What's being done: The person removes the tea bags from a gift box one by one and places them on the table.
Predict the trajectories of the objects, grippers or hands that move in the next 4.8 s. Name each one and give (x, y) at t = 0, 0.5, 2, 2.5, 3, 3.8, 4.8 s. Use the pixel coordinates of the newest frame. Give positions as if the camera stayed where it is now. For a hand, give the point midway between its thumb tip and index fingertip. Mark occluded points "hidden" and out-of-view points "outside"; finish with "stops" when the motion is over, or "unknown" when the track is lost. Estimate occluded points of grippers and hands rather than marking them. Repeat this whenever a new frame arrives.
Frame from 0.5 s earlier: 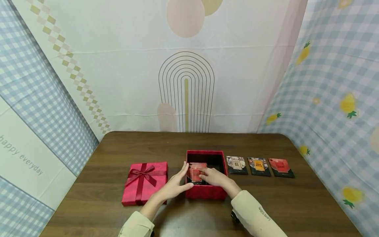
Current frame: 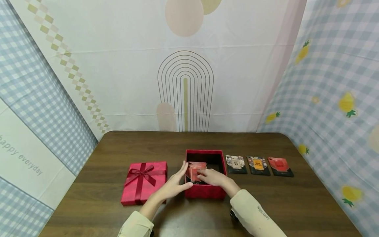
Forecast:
red and black tea bag: (195, 173) (196, 173) (195, 171) (195, 169) (199, 162) (239, 165) (241, 189)
right hand: (199, 174) (200, 168) (196, 169) (196, 168) (204, 162) (246, 166) (248, 191)

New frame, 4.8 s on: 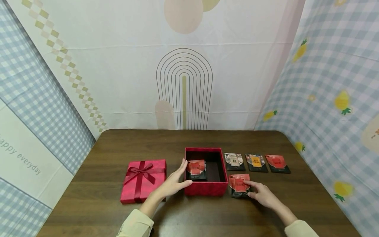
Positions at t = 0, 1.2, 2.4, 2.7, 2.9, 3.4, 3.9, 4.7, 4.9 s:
right hand: (246, 188) (247, 189) (221, 156) (213, 157) (206, 158) (201, 163) (200, 171) stops

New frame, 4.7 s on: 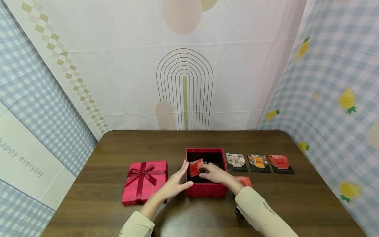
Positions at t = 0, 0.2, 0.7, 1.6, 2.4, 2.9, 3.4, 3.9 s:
red and black tea bag: (197, 170) (196, 169) (196, 168) (202, 163) (217, 161) (229, 160) (245, 167) (259, 177)
right hand: (200, 172) (199, 172) (198, 167) (207, 162) (224, 160) (238, 158) (254, 165) (268, 177)

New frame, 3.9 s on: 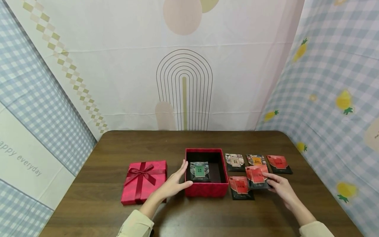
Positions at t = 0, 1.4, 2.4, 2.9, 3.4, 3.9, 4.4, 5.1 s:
red and black tea bag: (258, 177) (266, 186) stops
right hand: (266, 177) (274, 186) (237, 167) (216, 161) (203, 162) (206, 169) (203, 169) (198, 170)

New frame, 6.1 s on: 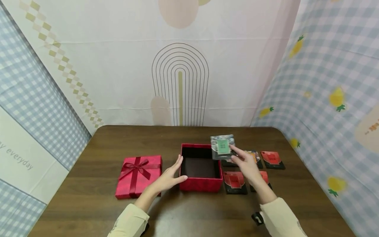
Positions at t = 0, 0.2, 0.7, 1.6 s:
green and black tea bag: (223, 147) (241, 150) (270, 169) (286, 183)
right hand: (232, 151) (249, 154) (278, 172) (295, 187)

